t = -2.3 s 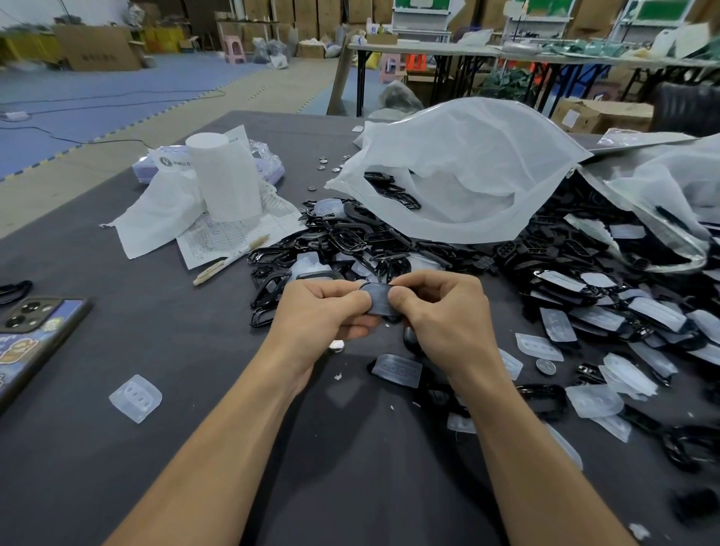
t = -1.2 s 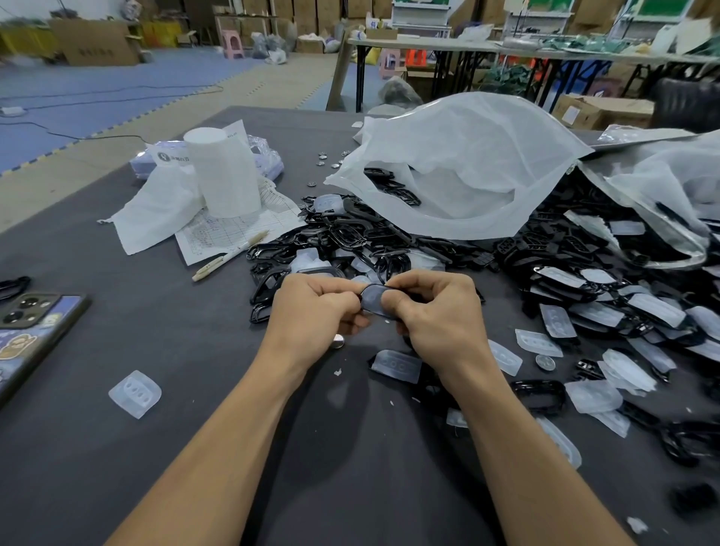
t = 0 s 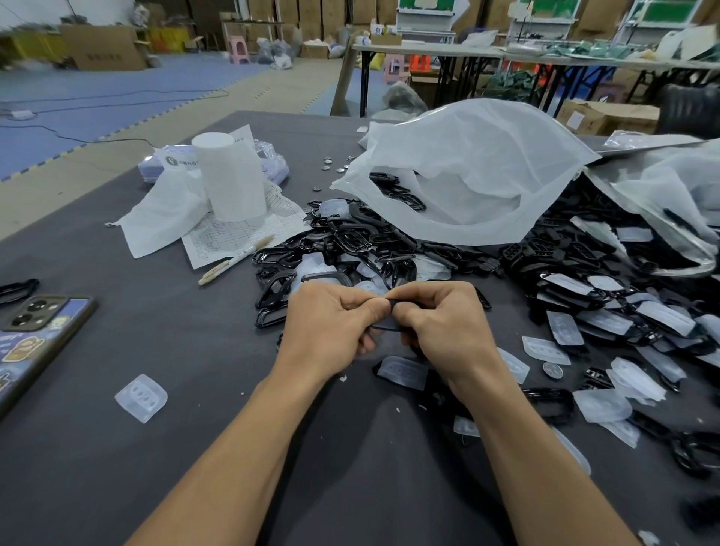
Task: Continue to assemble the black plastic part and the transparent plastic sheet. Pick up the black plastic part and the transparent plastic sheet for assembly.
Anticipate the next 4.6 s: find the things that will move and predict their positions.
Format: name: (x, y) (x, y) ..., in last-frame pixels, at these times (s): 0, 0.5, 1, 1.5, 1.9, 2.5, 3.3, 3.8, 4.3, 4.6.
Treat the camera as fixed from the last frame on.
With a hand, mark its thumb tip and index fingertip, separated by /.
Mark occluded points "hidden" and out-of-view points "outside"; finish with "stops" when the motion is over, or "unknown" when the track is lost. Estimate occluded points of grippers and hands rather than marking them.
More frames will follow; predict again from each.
black plastic key fob shell: (389, 316) (392, 306) (389, 310) (397, 303) (395, 306) (393, 307) (421, 283) (502, 285) (578, 286) (578, 286)
transparent plastic sheet: (387, 319) (387, 305) (385, 309) hidden hidden hidden hidden hidden (571, 280) (571, 280)
left hand: (381, 303)/(390, 311) (367, 306)/(380, 305) (361, 310)/(371, 298) (382, 295)/(397, 292) (384, 295)/(395, 299) (377, 299)/(383, 296) (373, 284)/(372, 275) (350, 291)/(365, 281) (357, 310)/(366, 284) (380, 312)/(386, 281)
right hand: (397, 313)/(377, 304) (404, 301)/(388, 290) (385, 327)/(367, 290) (405, 292)/(375, 307) (400, 288)/(370, 306) (395, 285)/(368, 306) (422, 276)/(420, 283) (543, 310)/(533, 292) (437, 304)/(423, 291) (446, 277)/(435, 280)

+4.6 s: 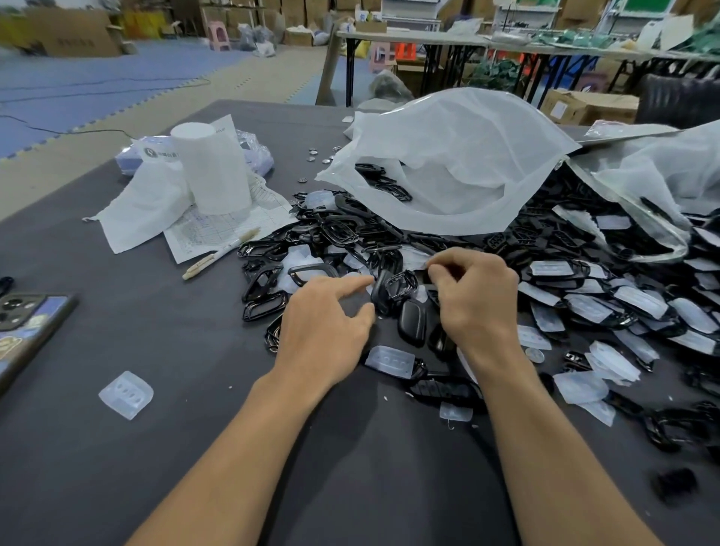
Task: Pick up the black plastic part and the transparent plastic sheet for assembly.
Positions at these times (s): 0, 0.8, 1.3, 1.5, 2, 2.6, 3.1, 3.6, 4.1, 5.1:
black plastic key fob shell: hidden (354, 282) (347, 273) (352, 270) (357, 292) (375, 307) (369, 322) (378, 287) (378, 298) (344, 285)
small black plastic button insert: hidden (413, 283) (383, 272) (372, 281) (368, 290) (377, 304) (376, 295) (376, 286) (378, 295) (348, 286)
left hand: (368, 302)/(373, 272) (354, 292)/(359, 271) (346, 271)/(342, 270) (347, 272)/(336, 251) (350, 299)/(345, 252) (369, 322)/(373, 283) (373, 313)/(363, 281) (357, 312)/(365, 275) (361, 304)/(366, 282) (341, 285)/(353, 282)
right hand: (432, 267)/(421, 270) (389, 294)/(403, 265) (394, 270)/(388, 265) (378, 279)/(383, 272) (377, 290)/(373, 282) (385, 280)/(369, 290) (362, 306)/(365, 304) (384, 282)/(392, 273) (375, 296)/(383, 290) (423, 276)/(417, 252)

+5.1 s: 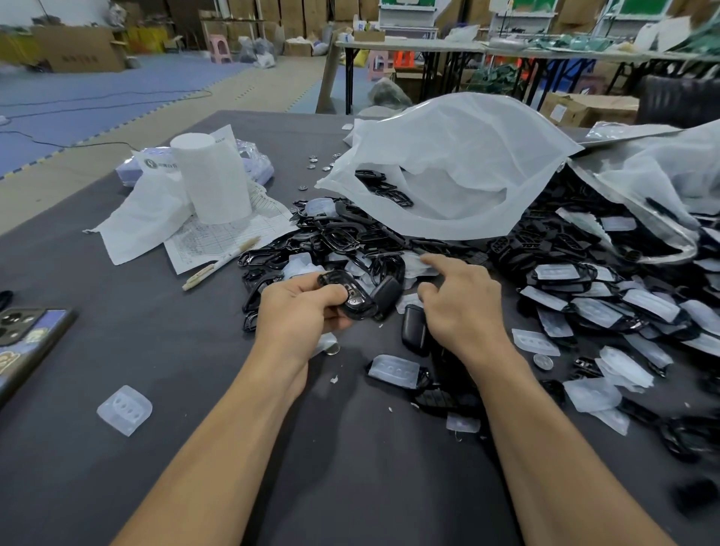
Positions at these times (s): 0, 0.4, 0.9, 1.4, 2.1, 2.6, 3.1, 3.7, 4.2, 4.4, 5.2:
black plastic key fob shell: (347, 294) (351, 303) (357, 307) (359, 300) (375, 317) (383, 311) (383, 304) (383, 313) (378, 313) (384, 307) (381, 304)
small black plastic button insert: (350, 295) (353, 304) (359, 307) (360, 300) hidden hidden hidden hidden hidden hidden hidden
transparent plastic sheet: (417, 266) (423, 271) (399, 261) (386, 289) (378, 319) (378, 313) (374, 301) (376, 309) (372, 310) (379, 303) (376, 300)
left hand: (343, 294)/(355, 292) (344, 303)/(362, 284) (352, 309)/(367, 283) (349, 303)/(345, 283) (383, 306)/(379, 282) (372, 306)/(383, 285) (367, 299)/(371, 279) (370, 297)/(373, 289) (365, 297)/(372, 289) (366, 294)/(379, 286) (371, 301)/(374, 284)
right hand: (427, 283)/(420, 259) (432, 292)/(420, 295) (405, 274)/(413, 276) (402, 296)/(408, 292) (381, 301)/(382, 299) (379, 291)/(388, 297) (383, 285)/(389, 291) (378, 292)/(382, 296) (373, 294)/(377, 296) (381, 289)/(385, 294) (382, 288)/(382, 290)

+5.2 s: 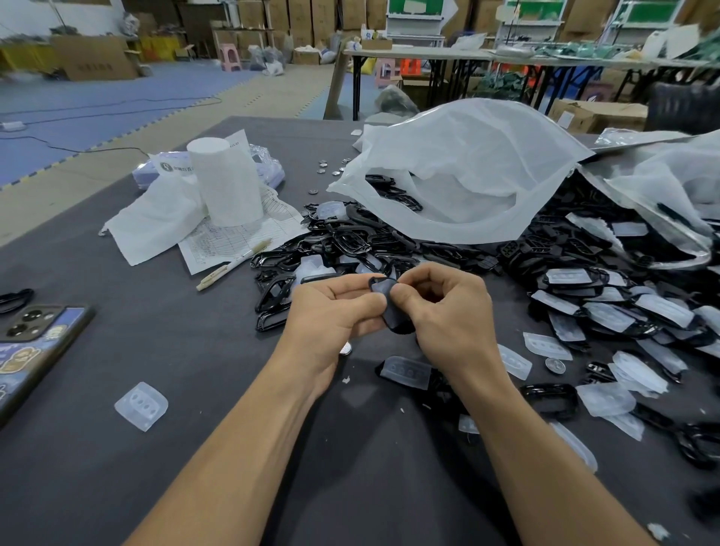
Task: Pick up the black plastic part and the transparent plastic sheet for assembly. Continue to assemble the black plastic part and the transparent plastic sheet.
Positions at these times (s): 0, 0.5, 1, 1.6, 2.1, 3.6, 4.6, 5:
black plastic key fob shell: (393, 305) (393, 312) (393, 314) (395, 319) (393, 309) (361, 287) (370, 301) (371, 306)
small black plastic button insert: hidden hidden hidden hidden hidden (363, 287) (370, 301) (373, 306)
transparent plastic sheet: (389, 301) (394, 306) (394, 308) (393, 315) (396, 299) (431, 275) hidden hidden
left hand: (383, 303)/(386, 285) (385, 311)/(387, 293) (385, 314)/(392, 294) (387, 317)/(389, 302) (380, 309)/(387, 291) (349, 287)/(352, 277) (357, 287)/(366, 278) (374, 301)/(376, 281)
right hand: (394, 289)/(394, 291) (389, 296)/(385, 296) (386, 294)/(378, 282) (389, 301)/(386, 302) (406, 287)/(406, 287) (456, 273)/(443, 236) (463, 257)/(451, 264) (440, 265)/(434, 268)

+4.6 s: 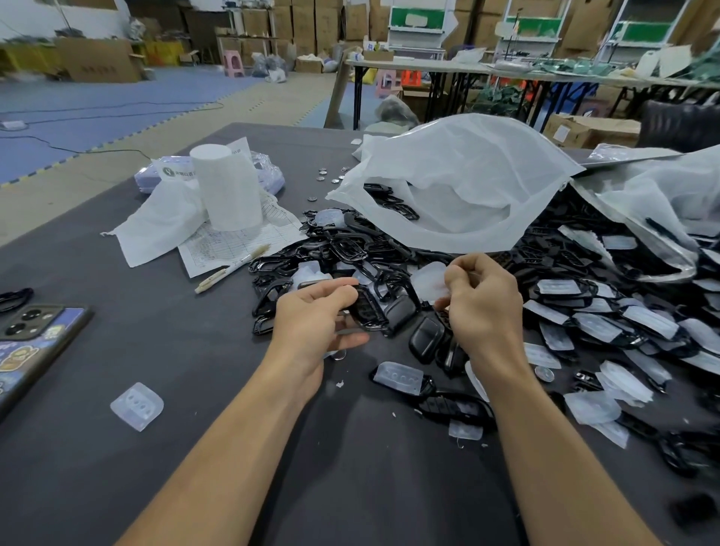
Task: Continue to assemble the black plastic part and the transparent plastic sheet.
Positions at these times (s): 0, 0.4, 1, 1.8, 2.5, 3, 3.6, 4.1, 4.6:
black plastic key fob shell: (366, 307) (367, 312) (365, 315) (371, 320) (375, 320) (374, 321) (396, 323) (383, 311) (384, 316)
transparent plastic sheet: (430, 281) (422, 289) (424, 295) (400, 326) (389, 310) (388, 310) (392, 317) (380, 305) (380, 311)
left hand: (354, 294)/(362, 285) (369, 307)/(371, 288) (368, 306)/(380, 286) (376, 313)/(390, 285) (374, 313)/(392, 285) (385, 309)/(391, 289) (383, 327)/(410, 299) (375, 312)/(392, 287) (376, 305)/(388, 298)
right hand: (456, 266)/(445, 273) (434, 273)/(428, 276) (441, 275)/(436, 290) (396, 294)/(395, 302) (396, 307)/(394, 302) (384, 302)/(388, 300) (391, 296)/(400, 309) (381, 303)/(392, 301) (381, 311)/(384, 313)

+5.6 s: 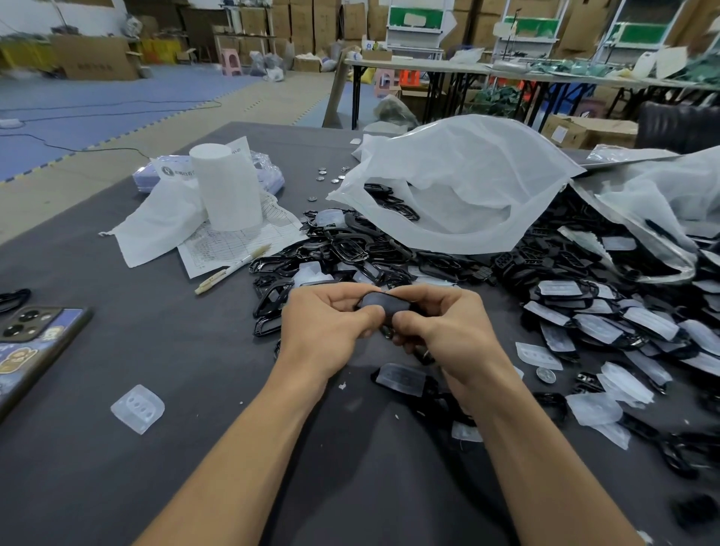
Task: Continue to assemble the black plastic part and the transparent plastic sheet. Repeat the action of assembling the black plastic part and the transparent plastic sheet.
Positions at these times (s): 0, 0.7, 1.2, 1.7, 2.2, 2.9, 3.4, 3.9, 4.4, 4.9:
black plastic key fob shell: (388, 307) (406, 324) hidden hidden hidden hidden hidden hidden hidden hidden
transparent plastic sheet: (382, 304) (399, 325) hidden hidden hidden hidden hidden hidden hidden hidden
black plastic key fob shell: hidden hidden (399, 318) (399, 318) (381, 311) (401, 273) (403, 289) (423, 316) (429, 304) (423, 297)
small black plastic button insert: hidden hidden hidden hidden (465, 294) (446, 283) (428, 296) (426, 310) (428, 304) (421, 299)
left hand: (379, 316)/(383, 292) (385, 322)/(397, 315) (391, 323)/(396, 297) (392, 334)/(402, 292) (375, 310)/(378, 289) (398, 274)/(404, 262) (399, 318)/(402, 285) (400, 338)/(429, 303) (417, 308)/(408, 279) (416, 309)/(411, 288)
right hand: (395, 327)/(385, 303) (394, 340)/(385, 309) (588, 296)/(590, 272) (479, 313)/(472, 313) (489, 296)/(466, 308) (455, 295)/(447, 283) (440, 299)/(430, 292) (422, 322)/(412, 323) (426, 300)/(426, 288) (426, 292)/(429, 281)

